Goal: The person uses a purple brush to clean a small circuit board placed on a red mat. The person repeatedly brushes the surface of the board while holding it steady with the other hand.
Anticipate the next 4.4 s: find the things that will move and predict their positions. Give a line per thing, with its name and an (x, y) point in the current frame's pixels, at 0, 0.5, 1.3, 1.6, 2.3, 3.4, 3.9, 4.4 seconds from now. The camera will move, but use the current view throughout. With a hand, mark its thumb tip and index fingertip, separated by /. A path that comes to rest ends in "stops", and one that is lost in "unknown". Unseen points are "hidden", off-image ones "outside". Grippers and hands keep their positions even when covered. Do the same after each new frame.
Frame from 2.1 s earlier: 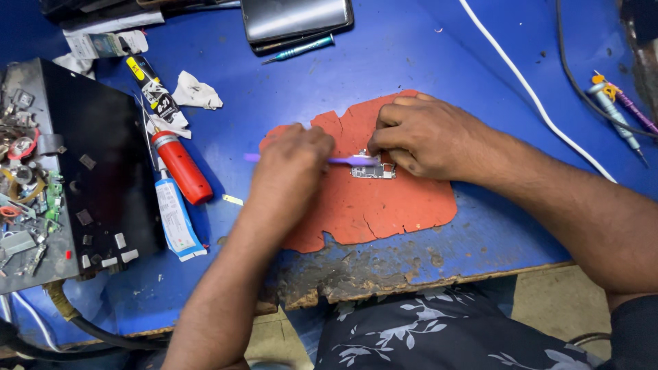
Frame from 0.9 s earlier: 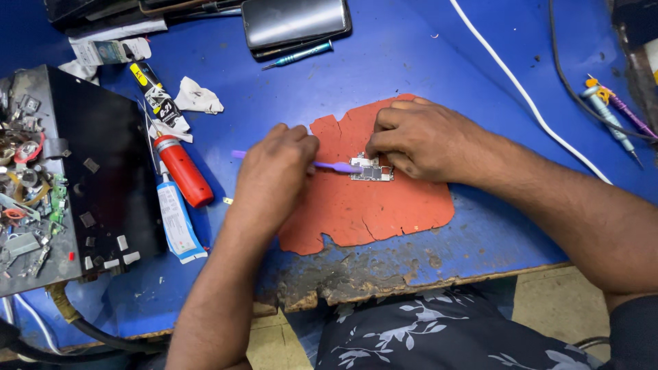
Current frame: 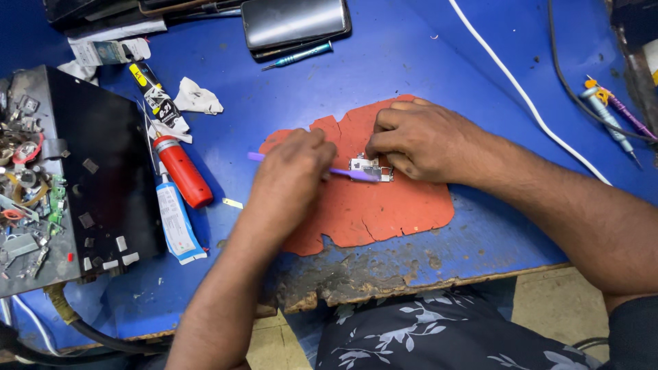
purple brush: (314, 166) (314, 164) (312, 164) (318, 166) (309, 162) (315, 165) (328, 173) (307, 163)

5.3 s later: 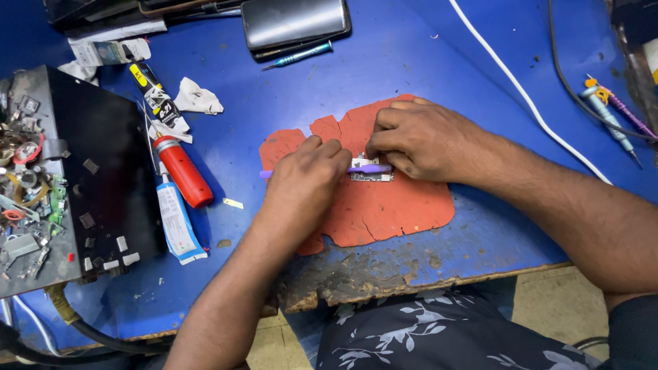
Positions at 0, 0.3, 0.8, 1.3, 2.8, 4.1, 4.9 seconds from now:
purple brush: (326, 172) (325, 171) (309, 161) (325, 168) (325, 170) (303, 158) (312, 164)
left hand: (330, 167)/(332, 167) (331, 170)/(334, 168) (320, 165)/(322, 165) (327, 163)/(328, 165) (329, 170)/(329, 169) (314, 161)/(314, 159) (320, 164)/(328, 158)

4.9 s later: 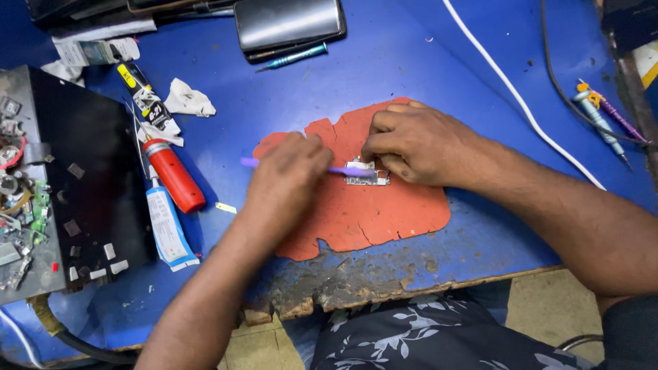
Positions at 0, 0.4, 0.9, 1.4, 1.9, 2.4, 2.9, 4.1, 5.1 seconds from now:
purple brush: (307, 168) (299, 167) (294, 162) (313, 173) (295, 162) (311, 169) (304, 163) (302, 161) (312, 168)
left hand: (315, 167)/(324, 161) (305, 171)/(310, 169) (312, 166)/(315, 165) (318, 173)/(324, 171) (305, 173)/(315, 166) (317, 171)/(329, 166) (313, 167)/(318, 166) (316, 174)/(320, 170) (322, 173)/(327, 170)

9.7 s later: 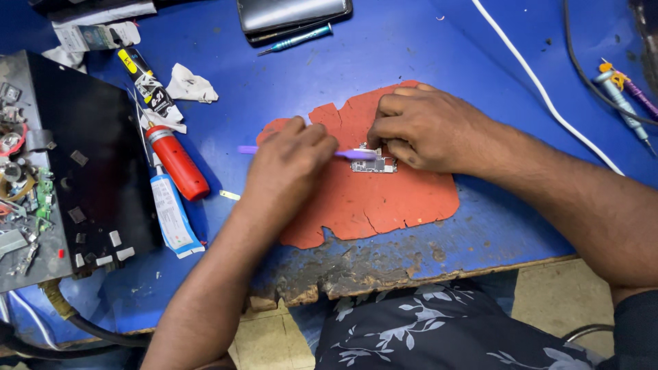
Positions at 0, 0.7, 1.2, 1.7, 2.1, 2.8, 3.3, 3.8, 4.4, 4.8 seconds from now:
purple brush: (306, 152) (301, 154) (311, 161) (321, 165) (324, 165) (347, 156) (402, 89) (400, 133) (389, 153) (397, 149)
left hand: (323, 160)/(329, 156) (316, 163)/(320, 161) (320, 167)/(328, 162) (324, 170)/(331, 165) (335, 172)/(339, 166) (352, 160)/(351, 134) (359, 178)/(352, 145) (354, 180)/(345, 148) (347, 179)/(352, 146) (346, 178)/(352, 146)
right hand: (391, 150)/(379, 146) (390, 152)/(378, 149) (391, 150)/(377, 145) (389, 149)/(377, 145) (389, 148)/(377, 144) (378, 170)/(362, 166) (411, 82)/(410, 75) (406, 140)/(411, 121) (398, 157)/(410, 141) (403, 158)/(412, 140)

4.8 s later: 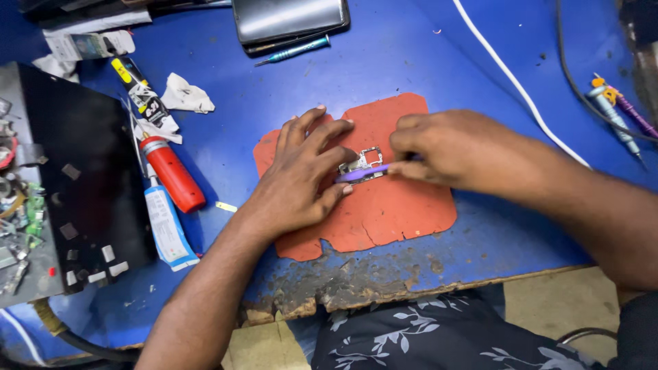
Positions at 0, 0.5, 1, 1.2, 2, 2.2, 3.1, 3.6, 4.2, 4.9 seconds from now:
purple brush: (397, 164) (414, 149) (405, 165) (404, 161) (408, 162) (406, 166) (408, 154) (405, 153) (406, 149) (403, 158)
left hand: (346, 192)/(352, 160) (346, 196)/(353, 161) (347, 195)/(353, 162) (345, 196)/(352, 163) (348, 198)/(351, 165) (350, 192)/(352, 165) (349, 176)/(353, 163) (338, 177)/(352, 165) (323, 180)/(350, 163) (325, 181)/(352, 164)
right hand: (402, 173)/(411, 155) (413, 163)/(418, 146) (412, 171)/(404, 156) (411, 177)/(399, 165) (416, 181)/(410, 163) (416, 182)/(409, 164) (409, 163)/(419, 142) (413, 164)/(413, 149) (415, 159)/(411, 142) (407, 171)/(406, 157)

